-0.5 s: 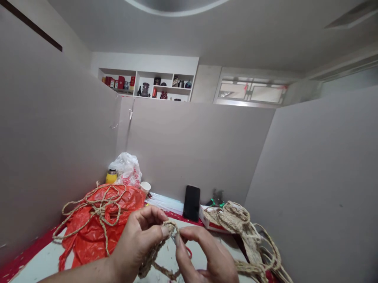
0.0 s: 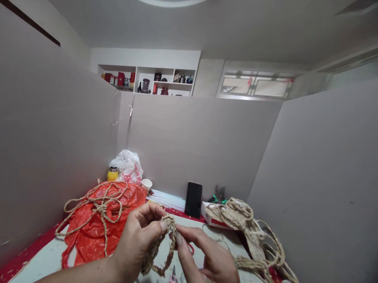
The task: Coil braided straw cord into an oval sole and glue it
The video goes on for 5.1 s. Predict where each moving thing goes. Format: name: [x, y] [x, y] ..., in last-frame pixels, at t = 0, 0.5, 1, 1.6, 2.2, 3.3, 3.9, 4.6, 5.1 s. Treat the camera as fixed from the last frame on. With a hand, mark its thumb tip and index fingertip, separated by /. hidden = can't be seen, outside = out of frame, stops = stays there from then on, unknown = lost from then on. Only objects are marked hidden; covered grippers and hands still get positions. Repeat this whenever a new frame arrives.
braided straw cord coil (oval sole): [161, 244] [162, 241] [161, 241] [161, 242] [172, 237] [171, 246] [170, 243] [159, 220] [164, 231]
left hand: [170, 221]/[164, 218] [169, 222]/[165, 219] [169, 222]/[164, 217] [169, 224]/[166, 222] [177, 239]/[173, 226] [178, 257]/[177, 245] [172, 247]/[172, 243] [163, 223]/[161, 220] [171, 219]/[167, 213]
right hand: [179, 238]/[173, 233] [175, 232]/[171, 235] [174, 226]/[175, 227] [176, 234]/[174, 213] [181, 239]/[179, 228] unknown

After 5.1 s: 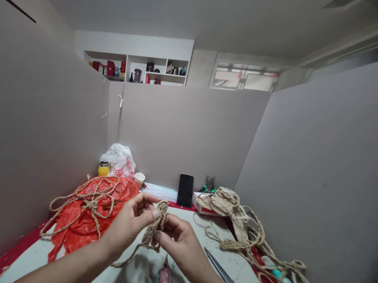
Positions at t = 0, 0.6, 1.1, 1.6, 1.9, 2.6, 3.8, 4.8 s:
braided straw cord coil (oval sole): [155, 224] [170, 218] [171, 219] [157, 228] [174, 219] [182, 224] [160, 232] [148, 228]
left hand: [162, 212]/[159, 206] [141, 193]/[145, 182] [150, 203]/[153, 188] [154, 206]/[155, 192] [157, 208]/[158, 196] [157, 209]/[158, 198] [163, 222]/[161, 214] [148, 197]/[147, 187]
right hand: [151, 234]/[151, 232] [170, 225]/[164, 213] [169, 227]/[163, 218] [161, 234]/[159, 239] [174, 222]/[175, 229] [183, 225]/[186, 226] [164, 223]/[167, 232] [188, 198]/[181, 207]

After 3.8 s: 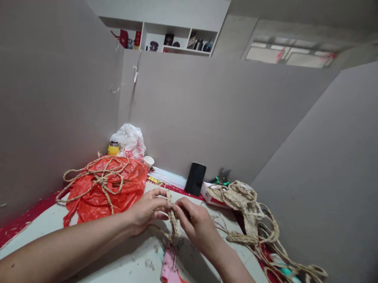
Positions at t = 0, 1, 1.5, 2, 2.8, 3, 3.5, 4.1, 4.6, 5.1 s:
braided straw cord coil (oval sole): [172, 218] [161, 213] [161, 213] [161, 213] [161, 213] [161, 213] [161, 213] [157, 206] [155, 203] [169, 184]
left hand: [174, 207]/[171, 198] [159, 181]/[158, 171] [171, 194]/[169, 204] [158, 171]/[154, 191] [174, 192]/[187, 220] [170, 188]/[190, 216] [176, 193]/[192, 213] [162, 176]/[177, 183] [156, 176]/[156, 160] [161, 179]/[157, 173]
right hand: [174, 208]/[176, 217] [206, 187]/[195, 195] [187, 200]/[166, 200] [202, 203]/[201, 229] [187, 211]/[181, 209] [201, 201]/[200, 205] [198, 203]/[195, 210] [196, 202]/[197, 215] [159, 202]/[161, 197] [171, 193]/[174, 180]

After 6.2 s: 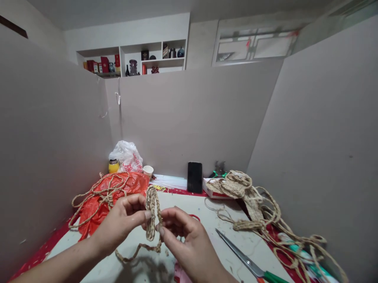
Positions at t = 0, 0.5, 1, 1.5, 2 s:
braided straw cord coil (oval sole): [152, 213] [151, 227] [153, 231] [158, 234] [158, 240]
left hand: [155, 214]/[152, 216] [156, 218]/[153, 222] [160, 221]/[155, 224] [157, 221]/[153, 222] [159, 228]/[155, 228]
right hand: [158, 228]/[156, 221] [164, 239]/[154, 222] [165, 245]/[155, 227] [163, 243]/[158, 224] [169, 242]/[162, 230]

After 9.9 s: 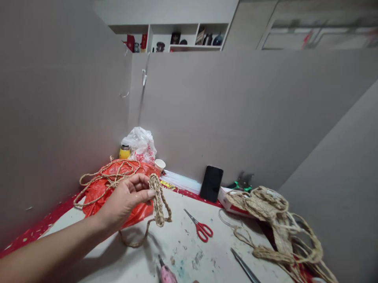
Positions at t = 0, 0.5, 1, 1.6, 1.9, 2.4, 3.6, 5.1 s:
braided straw cord coil (oval sole): [158, 200] [163, 227] [170, 236] [174, 241] [173, 242] [173, 242] [172, 244] [191, 221]
left hand: [158, 192]/[151, 188] [164, 218]/[156, 208] [173, 228]/[164, 217] [178, 231]/[169, 220] [179, 231]/[170, 220] [178, 241]/[171, 223] [178, 235]/[169, 220] [158, 195]/[156, 189]

